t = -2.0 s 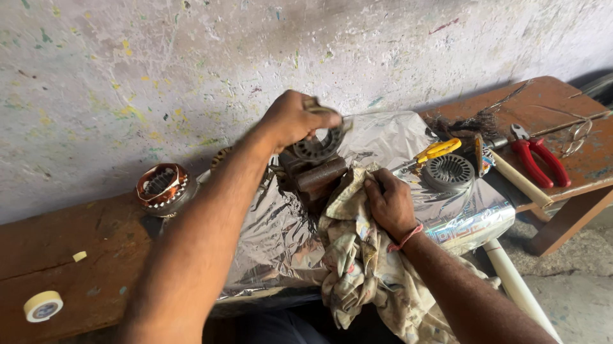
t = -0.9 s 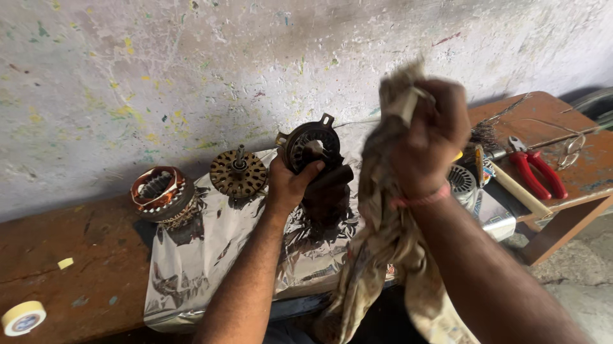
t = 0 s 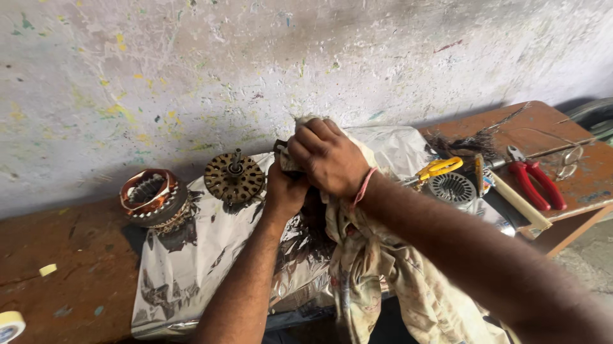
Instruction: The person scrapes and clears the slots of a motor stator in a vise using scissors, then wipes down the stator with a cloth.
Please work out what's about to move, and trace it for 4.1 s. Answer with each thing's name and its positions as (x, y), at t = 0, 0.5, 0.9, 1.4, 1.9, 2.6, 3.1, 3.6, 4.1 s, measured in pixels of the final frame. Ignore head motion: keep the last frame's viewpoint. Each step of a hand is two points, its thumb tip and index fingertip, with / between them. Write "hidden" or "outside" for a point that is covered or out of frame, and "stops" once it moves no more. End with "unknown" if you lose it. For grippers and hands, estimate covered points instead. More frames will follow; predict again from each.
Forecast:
dark slotted stator with brass lugs: (291, 161) (310, 152) (306, 156) (307, 155) (309, 154) stops
stained beige cloth: (378, 248) (398, 245) stops
yellow-handled scissors: (429, 171) (429, 171) (429, 171) (451, 136) (476, 97) (405, 147) (450, 147) (405, 140) (398, 124)
right hand: (293, 157)/(291, 142) (379, 148)/(374, 136) (384, 145)/(372, 131) (423, 168)/(415, 152) (468, 91)/(470, 80) (410, 156)/(406, 155) (425, 162)/(429, 161) (364, 126)/(360, 127) (373, 115)/(364, 118)

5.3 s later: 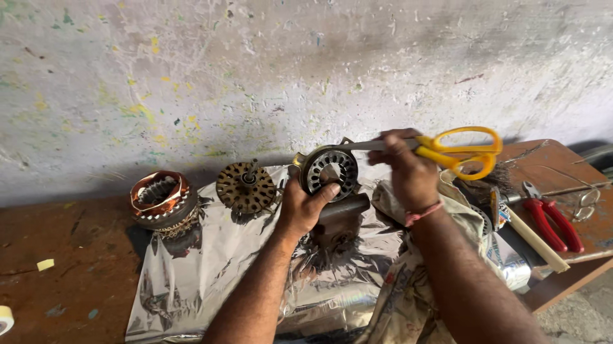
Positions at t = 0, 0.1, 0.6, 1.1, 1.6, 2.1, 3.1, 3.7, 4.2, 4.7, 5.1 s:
yellow-handled scissors: (426, 149) (429, 151) (399, 137) (394, 140) (430, 153) (438, 196) (426, 185) (413, 227) (384, 232) (404, 213) (409, 206)
left hand: (336, 187)/(333, 172) (336, 187)/(333, 173) (336, 191)/(334, 175) (335, 191)/(332, 172) (334, 191)/(330, 175) (338, 189)/(331, 185) stops
right hand: (390, 139)/(381, 138) (392, 139)/(383, 138) (366, 136)/(362, 135) (359, 138)/(355, 139) (388, 140)/(382, 138) (416, 174)/(399, 168) (402, 165)/(389, 160) (379, 194)/(383, 186) (363, 204)/(367, 188) (371, 189)/(373, 180) (375, 183)/(376, 174)

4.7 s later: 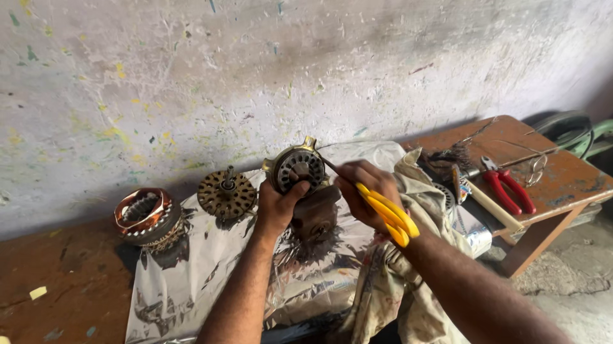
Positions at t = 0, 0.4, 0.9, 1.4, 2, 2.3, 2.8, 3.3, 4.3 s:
yellow-handled scissors: (370, 197) (373, 189) (391, 165) (403, 172) (398, 180) (402, 184) (404, 180) (399, 159) (397, 194)
right hand: (338, 179)/(338, 171) (340, 173)/(340, 165) (357, 155)/(350, 150) (379, 162)/(366, 163) (380, 165)/(367, 161) (366, 172)/(361, 166) (369, 166)/(363, 161) (351, 153)/(347, 149) (349, 178)/(348, 176)

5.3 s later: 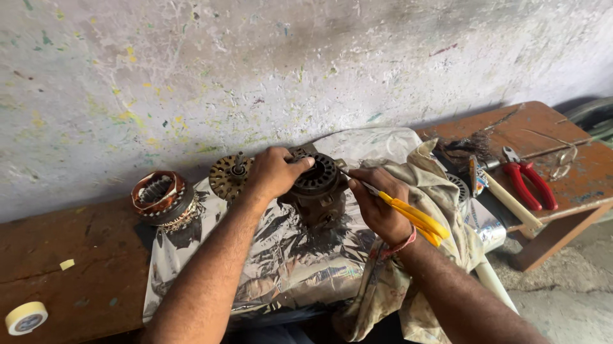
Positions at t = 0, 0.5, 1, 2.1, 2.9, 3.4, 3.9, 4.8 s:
yellow-handled scissors: (393, 203) (368, 203) (358, 209) (373, 166) (379, 181) (384, 202) (385, 154) (396, 190)
left hand: (311, 164)/(289, 161) (306, 160)/(283, 162) (299, 162)/(275, 167) (341, 192)/(305, 152) (342, 191)/(299, 147) (337, 191)/(297, 151) (336, 214)/(297, 153) (338, 209)/(296, 151)
right hand: (354, 180)/(354, 173) (338, 182)/(335, 178) (333, 192)/(329, 180) (338, 161)/(335, 152) (340, 175)/(337, 165) (346, 185)/(346, 177) (341, 160)/(339, 154) (347, 175)/(344, 171)

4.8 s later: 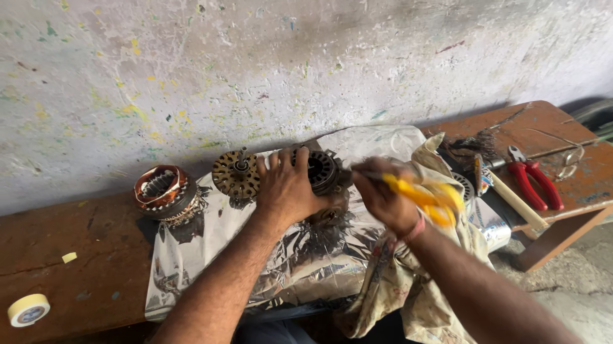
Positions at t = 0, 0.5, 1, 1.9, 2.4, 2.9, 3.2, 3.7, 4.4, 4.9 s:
yellow-handled scissors: (402, 187) (401, 194) (384, 177) (388, 149) (393, 163) (403, 202) (393, 180) (403, 198) (335, 151) (335, 151)
left hand: (342, 206)/(300, 146) (343, 196)/(303, 150) (337, 193)/(301, 151) (336, 201)/(313, 143) (343, 194)/(307, 146) (349, 186)/(296, 143) (344, 200)/(294, 144) (345, 195)/(295, 143) (341, 197)/(293, 144) (331, 166)/(288, 142)
right hand: (352, 172)/(350, 168) (356, 176)/(357, 170) (341, 168)/(341, 161) (345, 156)/(344, 152) (346, 159)/(346, 153) (356, 178)/(356, 173) (347, 166)/(347, 163) (355, 183)/(354, 185) (359, 143)/(362, 138) (426, 137)/(423, 136)

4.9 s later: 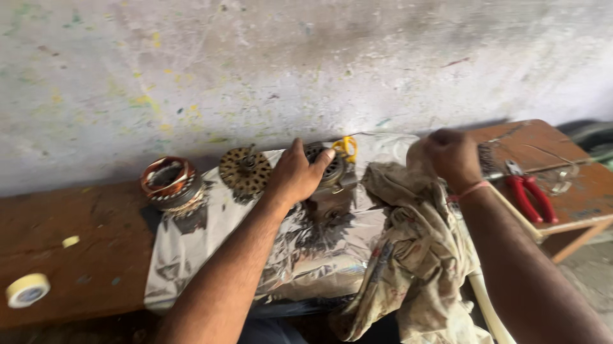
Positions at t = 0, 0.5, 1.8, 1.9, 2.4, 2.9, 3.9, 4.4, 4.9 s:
dark slotted stator with brass lugs: (324, 164) (319, 154) (326, 152) (330, 155) (321, 153) (329, 149) (328, 150) (330, 149) (325, 151)
stained beige cloth: (417, 239) (404, 249) (407, 232) (407, 233) (414, 234) (415, 238) (426, 236) (414, 236) (413, 239)
left hand: (337, 162)/(296, 138) (312, 149)/(300, 133) (326, 156)/(332, 122) (330, 158)/(327, 138) (322, 160)/(322, 143) (329, 157)/(323, 144) (329, 157)/(326, 138) (329, 157)/(324, 138) (326, 158)/(325, 143)
right hand: (428, 138)/(425, 138) (343, 142)/(345, 141) (339, 146)/(334, 136) (347, 142)/(344, 136) (336, 146)/(333, 136) (350, 150)/(347, 141) (351, 137)/(348, 129) (351, 134)/(349, 129) (342, 142)/(335, 133)

